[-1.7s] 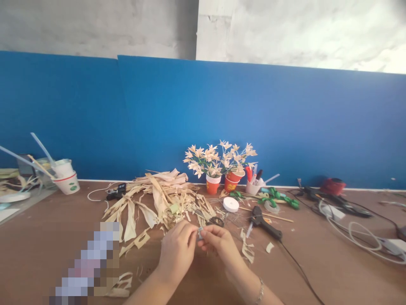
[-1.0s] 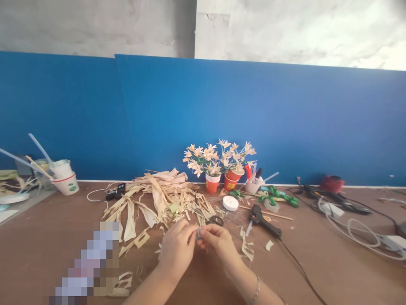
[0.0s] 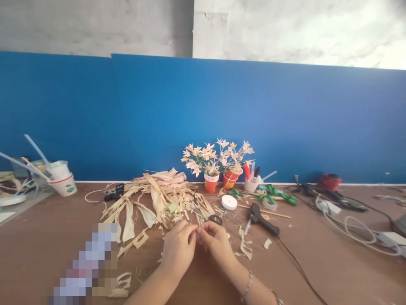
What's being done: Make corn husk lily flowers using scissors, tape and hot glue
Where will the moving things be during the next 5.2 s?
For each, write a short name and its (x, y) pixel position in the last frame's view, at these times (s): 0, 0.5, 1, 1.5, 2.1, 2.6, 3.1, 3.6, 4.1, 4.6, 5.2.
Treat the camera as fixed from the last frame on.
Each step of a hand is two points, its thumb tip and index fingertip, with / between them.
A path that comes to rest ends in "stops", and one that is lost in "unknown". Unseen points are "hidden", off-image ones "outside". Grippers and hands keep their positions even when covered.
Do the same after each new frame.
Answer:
corn husk lily sprig with blue stem: (192, 233) (183, 254) (184, 272) (183, 252) (189, 239) (193, 239) (198, 247) (196, 249) stops
black-handled scissors: (213, 219) (213, 219) (213, 219) (210, 222) (217, 224) (208, 239) (204, 241) (200, 240) stops
light blue tape strip: (198, 236) (197, 231) (208, 262) (190, 223) (188, 216) (186, 214) (192, 222) (193, 227) stops
left hand: (191, 231)/(198, 230) (194, 228)/(198, 224) (202, 252)/(200, 247) (186, 224)/(185, 221) (184, 217)/(182, 213) (183, 218)/(182, 214) (189, 223)/(188, 219) (192, 225)/(189, 224) (192, 226)/(192, 224) stops
right hand: (196, 228)/(199, 234) (197, 232)/(197, 233) (214, 232)/(209, 232) (219, 226)/(212, 220) (211, 228)/(212, 223) (210, 250)/(209, 241) (200, 256)/(201, 244) (194, 253)/(194, 242) (191, 254)/(196, 242) (192, 254)/(196, 241) (195, 254)/(195, 240)

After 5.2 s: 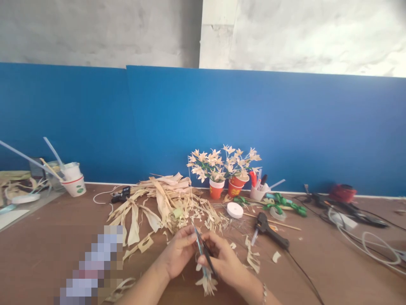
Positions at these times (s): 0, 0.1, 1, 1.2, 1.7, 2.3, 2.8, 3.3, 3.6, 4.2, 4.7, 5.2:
corn husk lily sprig with blue stem: (202, 261) (202, 262) (200, 256) (200, 256) (200, 260) (200, 264) (201, 266) (201, 269) (201, 270) (201, 272) (199, 255) (202, 258)
black-handled scissors: (204, 250) (204, 250) (203, 251) (203, 250) (205, 250) (206, 249) (207, 249) (208, 249) (209, 249) (210, 251) (209, 248) (213, 246)
light blue tape strip: (198, 233) (199, 233) (198, 234) (198, 233) (198, 233) (198, 235) (199, 236) (200, 238) (201, 241) (201, 242) (196, 235) (206, 245)
left hand: (198, 235)/(198, 234) (199, 237)/(198, 234) (195, 231)/(193, 228) (195, 231)/(195, 230) (196, 234)/(196, 231) (198, 237)/(198, 236) (199, 238)/(200, 237) (200, 241)/(201, 241) (200, 242)/(201, 243) (201, 244)/(199, 243) (195, 230)/(193, 232) (200, 233)/(198, 236)
right hand: (199, 263)/(200, 248) (201, 262)/(200, 248) (197, 268)/(200, 253) (196, 264)/(201, 250) (198, 265)/(200, 249) (202, 261)/(202, 248) (204, 260)/(202, 248) (205, 266)/(204, 249) (208, 262)/(205, 250) (210, 265)/(206, 252) (210, 256)/(204, 254) (213, 237)/(205, 249)

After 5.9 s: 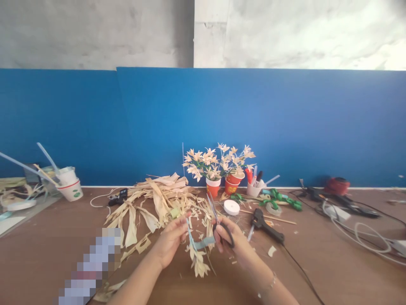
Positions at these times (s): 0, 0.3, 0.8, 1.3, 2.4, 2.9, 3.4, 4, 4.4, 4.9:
corn husk lily sprig with blue stem: (193, 247) (187, 237) (180, 216) (167, 227) (165, 221) (165, 220) (165, 222) (164, 222) (164, 224) (165, 219)
black-handled scissors: (217, 223) (220, 228) (226, 221) (217, 227) stops
left hand: (190, 224)/(191, 215) (186, 217)/(185, 219) (186, 218)/(190, 215) (201, 211)/(208, 212) (205, 213)/(211, 213) (205, 213)/(211, 212) (205, 213)/(211, 213) (205, 214)/(212, 215) (205, 214)/(211, 216) (205, 217)/(210, 220)
right hand: (216, 225)/(213, 226) (210, 231)/(213, 220) (218, 221)/(218, 218) (210, 231)/(212, 226) (212, 229)/(213, 227) (213, 228)/(214, 226) (211, 230)/(213, 227) (210, 228)/(213, 229) (208, 229)/(215, 231) (207, 231)/(214, 233)

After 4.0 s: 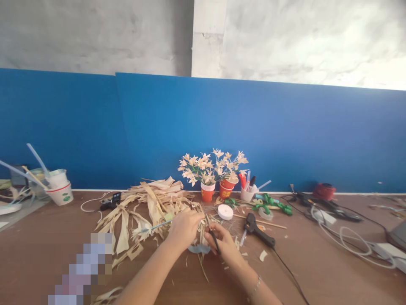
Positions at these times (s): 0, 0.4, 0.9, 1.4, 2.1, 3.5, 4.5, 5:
corn husk lily sprig with blue stem: (157, 227) (157, 229) (159, 224) (156, 216) (188, 210) (203, 205) (195, 195) (192, 196)
left hand: (199, 219)/(205, 220) (199, 219)/(205, 220) (199, 221)/(204, 225) (199, 219)/(198, 225) (221, 263)/(217, 260) (201, 216)/(200, 224) (195, 199)/(195, 206) (190, 196)/(190, 203)
right hand: (203, 233)/(207, 233) (202, 234)/(208, 236) (201, 236)/(208, 238) (219, 245)/(216, 238) (212, 226)/(210, 233) (205, 195)/(208, 203) (202, 196)/(205, 205) (198, 200)/(198, 202)

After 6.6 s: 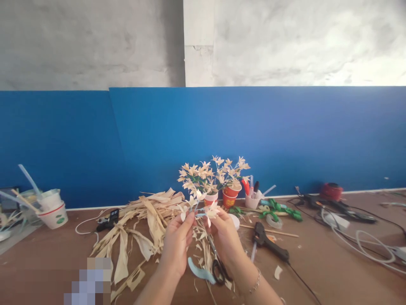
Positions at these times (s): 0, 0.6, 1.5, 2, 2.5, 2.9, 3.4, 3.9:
corn husk lily sprig with blue stem: (198, 212) (189, 203) (190, 207) (188, 210) (190, 210) (197, 211) stops
left hand: (196, 213)/(195, 219) (189, 208)/(190, 204) (191, 211)/(189, 209) (187, 212)/(183, 217) (192, 211)/(192, 214) (201, 215)/(199, 216) (203, 217)/(199, 221) (203, 217)/(198, 219)
right hand: (206, 211)/(205, 213) (187, 226)/(188, 225) (189, 224)/(194, 229) (186, 226)/(188, 231) (189, 223)/(191, 228) (206, 209)/(206, 211) (204, 211)/(206, 215) (206, 211)/(207, 207)

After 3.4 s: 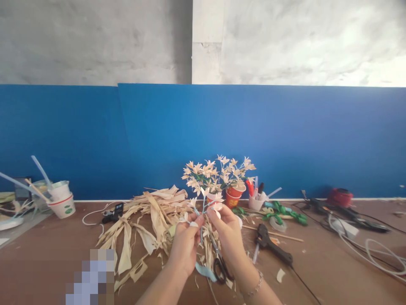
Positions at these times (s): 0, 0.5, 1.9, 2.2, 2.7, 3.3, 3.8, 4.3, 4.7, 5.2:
corn husk lily sprig with blue stem: (203, 210) (202, 210) (208, 219) (209, 217) (209, 216) (206, 213) (205, 212) (204, 212) (205, 212) (247, 170)
left hand: (207, 216)/(202, 219) (206, 216)/(201, 217) (212, 226)/(210, 233) (212, 223)/(209, 229) (211, 222)/(205, 224) (211, 219)/(208, 221) (208, 219)/(202, 222) (207, 218)/(204, 219) (208, 219)/(206, 218) (199, 212)/(197, 207)
right hand: (208, 209)/(210, 214) (210, 210)/(211, 206) (216, 212)/(217, 218) (216, 209)/(216, 211) (212, 213)/(210, 215) (210, 212)/(210, 210) (209, 208)/(209, 213) (207, 209)/(209, 222) (205, 212)/(209, 224) (244, 174)/(243, 176)

